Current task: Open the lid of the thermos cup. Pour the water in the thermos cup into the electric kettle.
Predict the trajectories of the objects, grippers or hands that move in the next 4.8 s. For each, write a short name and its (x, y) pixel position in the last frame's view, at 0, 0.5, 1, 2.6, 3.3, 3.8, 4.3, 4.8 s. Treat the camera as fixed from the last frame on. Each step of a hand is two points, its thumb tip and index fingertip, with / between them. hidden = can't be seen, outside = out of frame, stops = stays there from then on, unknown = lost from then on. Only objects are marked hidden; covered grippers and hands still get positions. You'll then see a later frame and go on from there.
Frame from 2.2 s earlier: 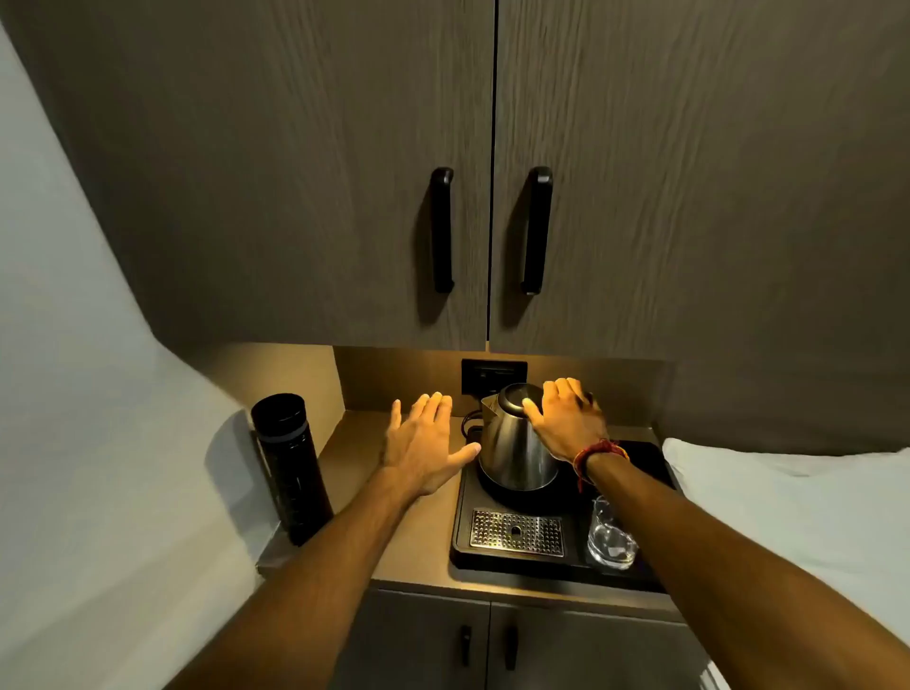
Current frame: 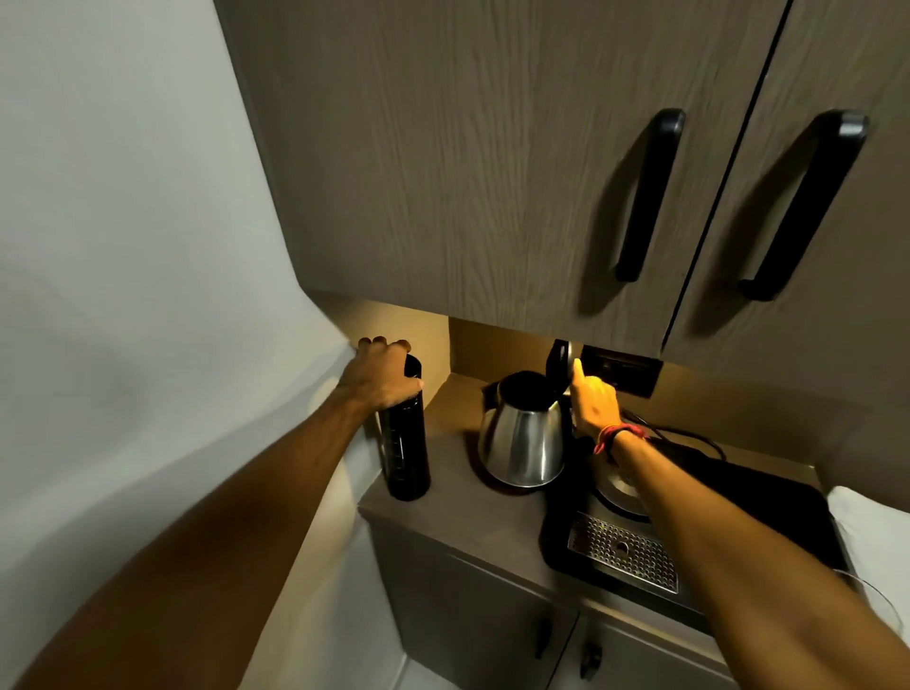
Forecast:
black thermos cup: (404, 441) (404, 441) (404, 441) (425, 428) (409, 426) stops
round black thermos lid: (402, 368) (453, 457) (460, 499) (471, 502) stops
left hand: (419, 383)/(402, 357) (475, 478)/(453, 440) (475, 522)/(456, 482) (468, 433)/(441, 396) (463, 434)/(445, 389) stops

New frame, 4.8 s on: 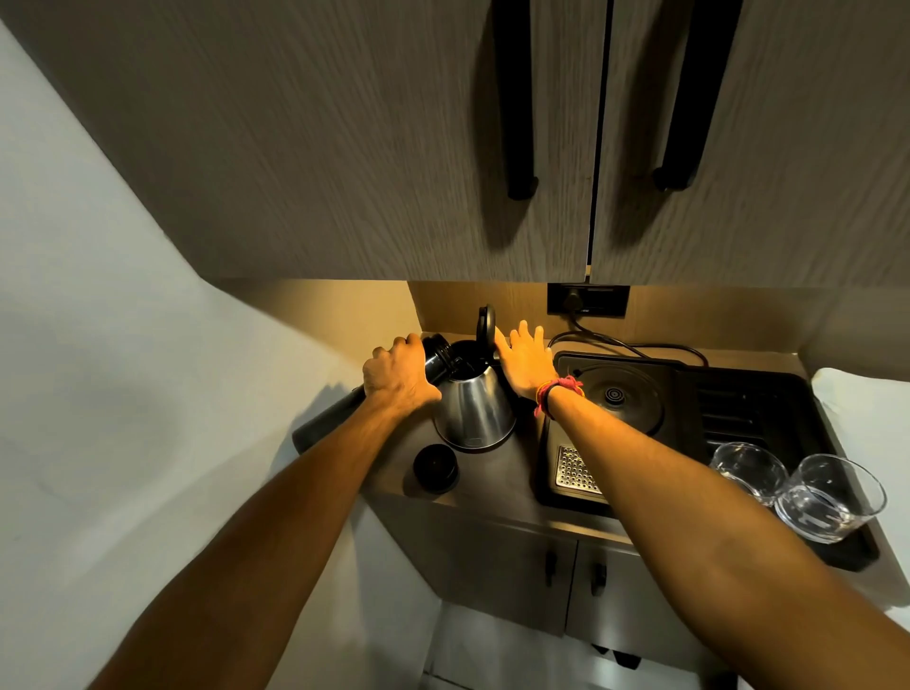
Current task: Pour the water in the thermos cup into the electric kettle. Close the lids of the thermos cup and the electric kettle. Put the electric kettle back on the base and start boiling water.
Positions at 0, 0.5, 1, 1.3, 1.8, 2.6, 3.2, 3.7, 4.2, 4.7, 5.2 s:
stainless steel electric kettle: (473, 401) (472, 401) (465, 405) (462, 408) (459, 406) (459, 406) (459, 406) (479, 400) (574, 361) (639, 376) (637, 379)
black thermos cup: (374, 397) (409, 390) (396, 400) (396, 400) (394, 401) (395, 410) (389, 394) stops
round black thermos lid: (435, 468) (435, 468) (435, 468) (435, 468) (439, 478) (357, 345) (370, 344) stops
left hand: (431, 393)/(410, 350) (437, 369)/(404, 341) (416, 380)/(371, 360) (420, 380)/(373, 360) (415, 392)/(373, 369) (412, 392)/(381, 365) (466, 427)/(450, 413) (491, 410)/(460, 347) (595, 364)/(553, 307) (666, 381)/(632, 308) (655, 380)/(611, 314)
right hand: (497, 347)/(506, 337) (488, 349)/(490, 329) (443, 358)/(444, 328) (441, 367)/(441, 340) (449, 500)/(440, 458) (357, 369)/(355, 320) (490, 377)/(508, 333) (540, 361)/(532, 343) (648, 334)/(627, 301) (726, 358)/(708, 332) (704, 371)/(709, 311)

